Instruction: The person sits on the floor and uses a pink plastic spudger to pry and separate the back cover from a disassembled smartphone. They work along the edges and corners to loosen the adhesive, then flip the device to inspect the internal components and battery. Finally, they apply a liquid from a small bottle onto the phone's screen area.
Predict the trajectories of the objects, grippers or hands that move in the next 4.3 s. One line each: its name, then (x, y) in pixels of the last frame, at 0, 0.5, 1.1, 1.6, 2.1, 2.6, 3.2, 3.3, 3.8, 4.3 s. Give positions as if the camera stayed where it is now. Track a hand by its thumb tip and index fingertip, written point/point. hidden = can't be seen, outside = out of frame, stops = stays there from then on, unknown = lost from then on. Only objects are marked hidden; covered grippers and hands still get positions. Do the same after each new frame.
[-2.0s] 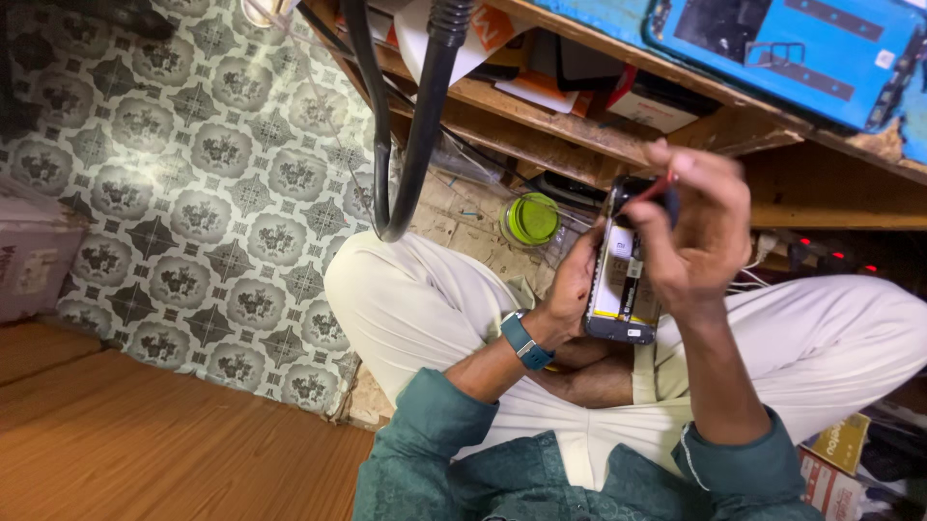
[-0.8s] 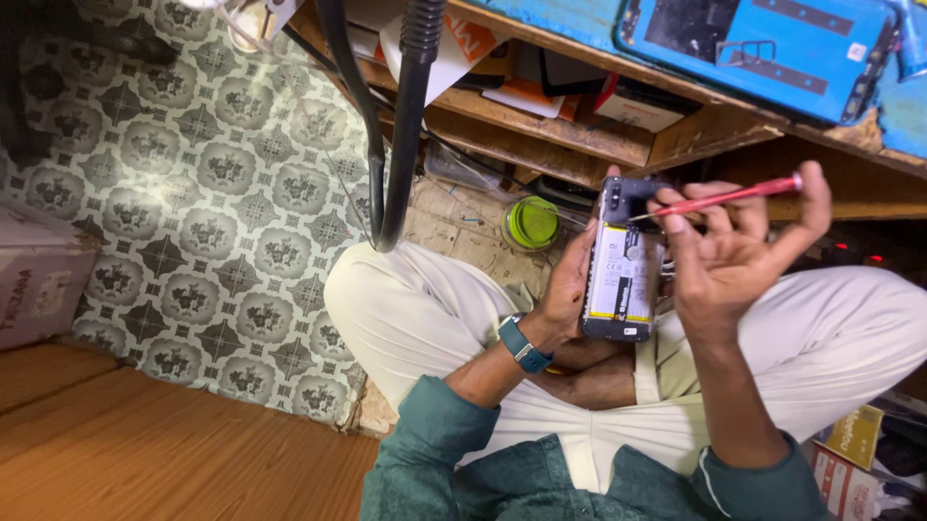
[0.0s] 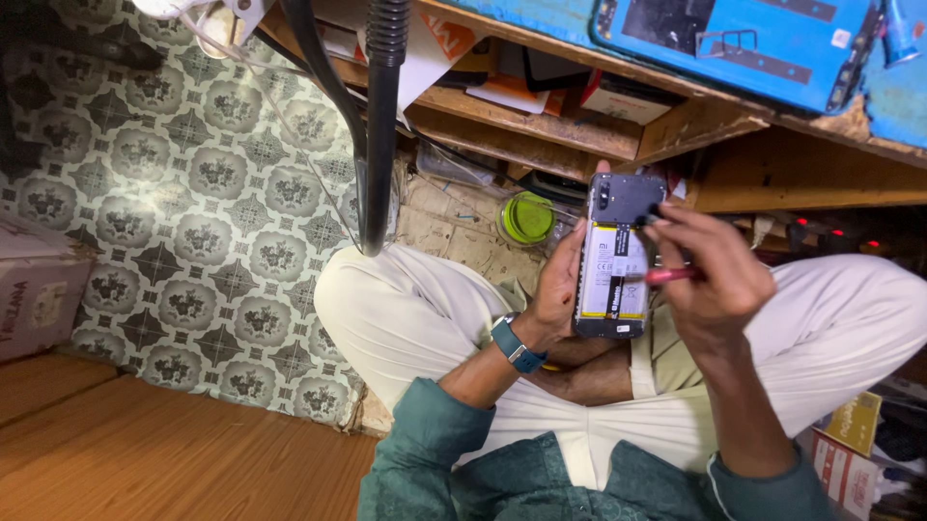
opened smartphone with exposed battery: (617, 258) (620, 258) (617, 257) (609, 251) (612, 252) (622, 264) (622, 270) (619, 274) (619, 276) (626, 281)
pink-red precision screwdriver: (666, 275) (659, 296) (651, 301) (708, 278) (662, 262) (752, 202) (705, 199) (704, 200) (698, 197) (729, 203)
black motherboard cover plate: (627, 198) (630, 198) (626, 199) (613, 192) (617, 194) (635, 209) (637, 215) (635, 217) (635, 217) (648, 223)
small round fingerprint sensor: (631, 235) (645, 224) (639, 223) (624, 244) (612, 262) (628, 251) (634, 256) (631, 258) (630, 256) (635, 263)
left hand: (582, 223)/(628, 217) (583, 225)/(607, 181) (590, 216)/(631, 185) (564, 209)/(605, 171) (572, 207)/(607, 175) (585, 230)/(644, 210) (591, 237)/(629, 238) (596, 230)/(641, 233) (591, 231)/(649, 249) (600, 238)/(661, 229)
right hand: (652, 220)/(663, 214) (644, 230)/(652, 220) (637, 230)/(649, 223) (692, 228)/(699, 219) (632, 238)/(636, 224) (738, 203)/(840, 203) (693, 198)/(777, 194) (677, 196)/(767, 196) (662, 190)/(748, 182) (707, 197)/(765, 182)

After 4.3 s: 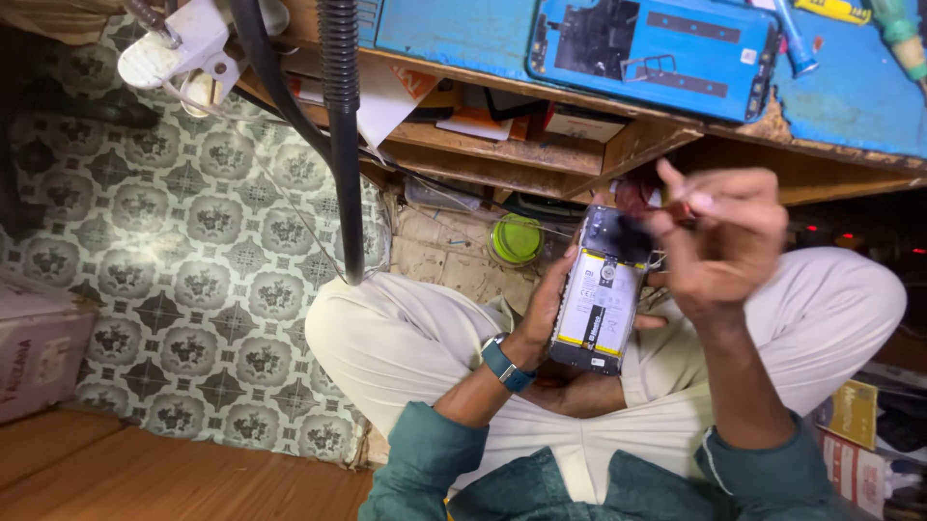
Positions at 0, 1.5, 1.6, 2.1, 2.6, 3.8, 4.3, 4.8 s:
pink-red precision screwdriver: (678, 210) (714, 189) (723, 201) (635, 263) (685, 214) (709, 220) (677, 206) (683, 206)
black motherboard cover plate: (617, 233) (617, 227) (611, 226) (601, 221) (607, 231) stops
left hand: (572, 250)/(630, 238) (566, 246)/(599, 204) (567, 231)/(620, 215) (561, 238)/(580, 184) (568, 254)/(585, 211) (566, 247)/(632, 239) (566, 245)/(630, 251) (565, 240)/(637, 247)
right hand: (659, 205)/(705, 189) (685, 205)/(786, 166) (696, 220)/(809, 179) (606, 274)/(633, 235) (647, 227)/(726, 199) (684, 221)/(770, 210) (654, 210)/(711, 188) (692, 210)/(722, 191)

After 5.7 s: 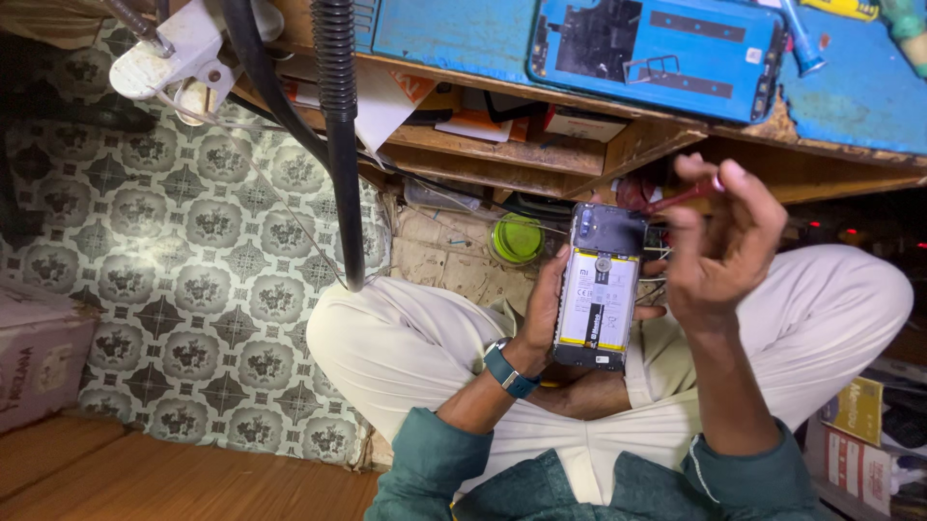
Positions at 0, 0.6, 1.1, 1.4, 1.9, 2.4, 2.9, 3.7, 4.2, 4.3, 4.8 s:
pink-red precision screwdriver: (685, 195) (703, 203) (722, 232) (635, 256) (644, 248) (669, 237) (754, 196) (714, 216) (684, 194) (672, 204) (642, 199)
small round fingerprint sensor: (603, 263) (600, 262) (599, 260) (598, 259) (618, 217) (600, 254) (601, 262) (610, 265) (625, 272) (625, 271) (623, 265)
left hand: (563, 241)/(635, 232) (560, 239)/(632, 232) (561, 239)/(619, 239) (560, 247)/(585, 206) (563, 243)/(606, 235) (556, 247)/(597, 222) (557, 243)/(593, 194) (566, 249)/(589, 201) (586, 253)/(604, 202) (584, 254)/(603, 202) (581, 254)/(630, 254)
right hand: (682, 200)/(734, 178) (676, 217)/(771, 190) (699, 252)/(813, 211) (597, 281)/(642, 222) (643, 219)/(706, 180) (628, 263)/(672, 214) (726, 219)/(857, 188) (675, 227)/(794, 206) (650, 217)/(748, 174) (641, 220)/(733, 186) (621, 207)/(673, 175)

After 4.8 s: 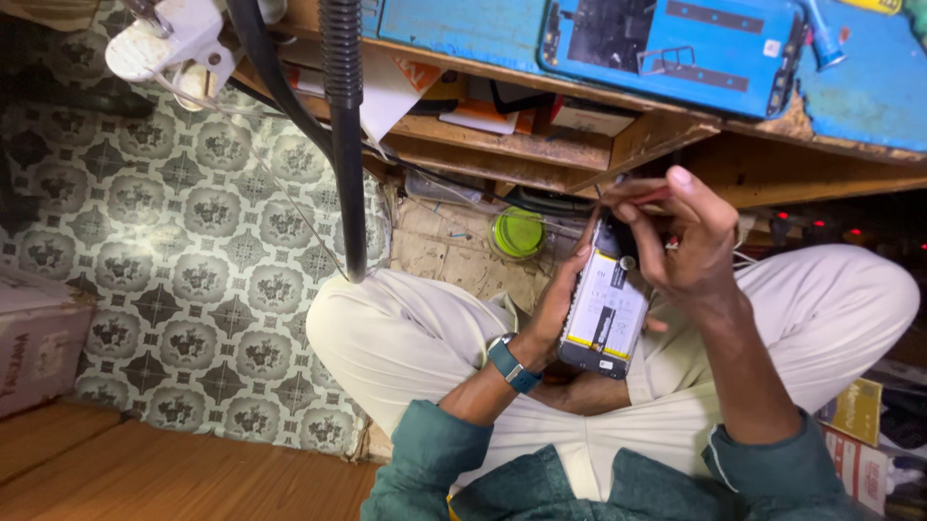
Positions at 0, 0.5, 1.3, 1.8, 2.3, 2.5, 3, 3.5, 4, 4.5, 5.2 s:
opened smartphone with exposed battery: (607, 295) (606, 300) (607, 291) (610, 294) (608, 292) (606, 292) (603, 290) (602, 290) (607, 291) (611, 285) (594, 272)
pink-red precision screwdriver: (649, 197) (640, 202) (647, 194) (643, 194) (651, 192) (688, 182) (711, 237) (687, 253) (702, 241) (692, 281) (647, 281)
black motherboard cover plate: (618, 237) (615, 242) (621, 234) (626, 236) (622, 234) (623, 236) (617, 233) (615, 235) (623, 238) (626, 232) (605, 219)
small round fingerprint sensor: (627, 263) hidden hidden hidden hidden hidden (623, 259) (639, 225) (656, 203) (656, 242) (600, 258)
left hand: (585, 251)/(634, 252) (585, 252)/(625, 227) (588, 252)/(611, 226) (593, 247)/(611, 197) (590, 253)/(615, 216) (588, 248)/(605, 194) (578, 246)/(593, 192) (584, 248)/(599, 194) (583, 251)/(605, 198) (580, 248)/(627, 250) (561, 235)/(602, 227)
right hand: (627, 205)/(682, 172) (628, 216)/(665, 182) (640, 198)/(662, 169) (653, 194)/(677, 171) (634, 208)/(692, 169) (660, 200)/(764, 150) (657, 259)/(716, 199) (644, 239)/(692, 201) (656, 218)/(738, 172) (664, 251)/(742, 212) (612, 271)/(669, 211)

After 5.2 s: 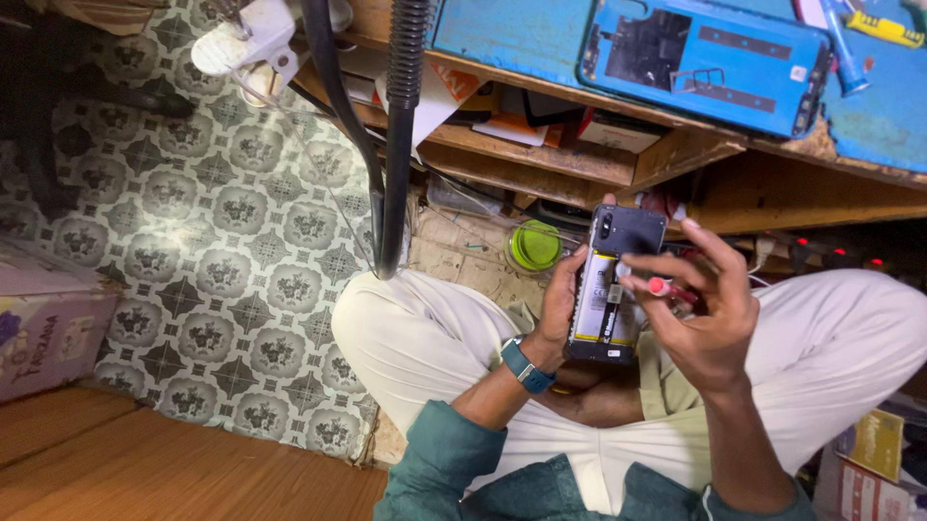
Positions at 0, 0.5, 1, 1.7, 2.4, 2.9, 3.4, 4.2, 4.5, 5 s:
opened smartphone with exposed battery: (614, 284) (618, 290) (618, 286) (627, 291) (612, 273) (614, 273) (611, 273) (562, 244) (638, 328) (629, 284)
pink-red precision screwdriver: (671, 291) (810, 87) (670, 247) (782, 252) (793, 252) (655, 279) (648, 267) (684, 286) (819, 257) (850, 281)
black motherboard cover plate: (629, 232) (635, 237) (634, 231) (735, 193) (769, 59) stops
small round fingerprint sensor: (623, 269) (740, 79) (746, 70) (746, 70) hidden hidden hidden hidden hidden hidden
left hand: (584, 246)/(624, 240) (589, 246)/(615, 198) (591, 243)/(646, 252) (595, 247)/(658, 249) (567, 239)/(610, 202) (573, 246)/(624, 245) (575, 249)/(623, 242) (461, 252)/(547, 189) (581, 270)/(684, 283) (573, 244)/(670, 233)
right hand: (636, 280)/(696, 224) (769, 91)/(847, 30) (653, 258)/(662, 212) (755, 223)/(764, 200) (719, 216)/(727, 194) (643, 254)/(644, 242) (660, 251)/(647, 226) (636, 283)/(665, 298) (692, 266)/(724, 276) (798, 223)/(799, 218)

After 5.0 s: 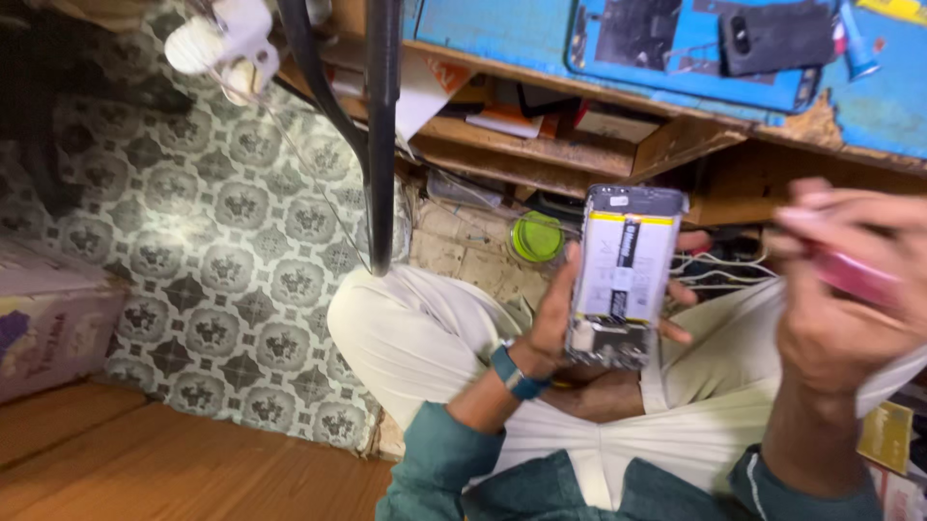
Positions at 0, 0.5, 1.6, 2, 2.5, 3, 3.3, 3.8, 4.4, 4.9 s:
opened smartphone with exposed battery: (626, 278) (683, 248) (627, 278) (621, 279) (612, 286) (613, 287) (635, 287) stops
pink-red precision screwdriver: (852, 275) (916, 123) (757, 177) (714, 199) (714, 183) (728, 186) (741, 186) (720, 191) (749, 188) (871, 194)
left hand: (568, 238)/(668, 226) (626, 205)/(721, 213) (585, 228)/(663, 214) (589, 231)/(664, 258) (580, 234)/(659, 266) (576, 232)/(669, 255) (594, 239)/(686, 235) (600, 233)/(673, 251) (594, 243)/(663, 227) (595, 237)/(678, 220)
right hand: (800, 216)/(801, 211) (816, 143)/outside (714, 185)/(841, 161) (679, 206)/(705, 177) (673, 196)/(766, 162) (730, 195)/(809, 170) (732, 188)/(788, 160) (738, 184)/(796, 170) (702, 197)/(815, 163) (794, 200)/(922, 162)

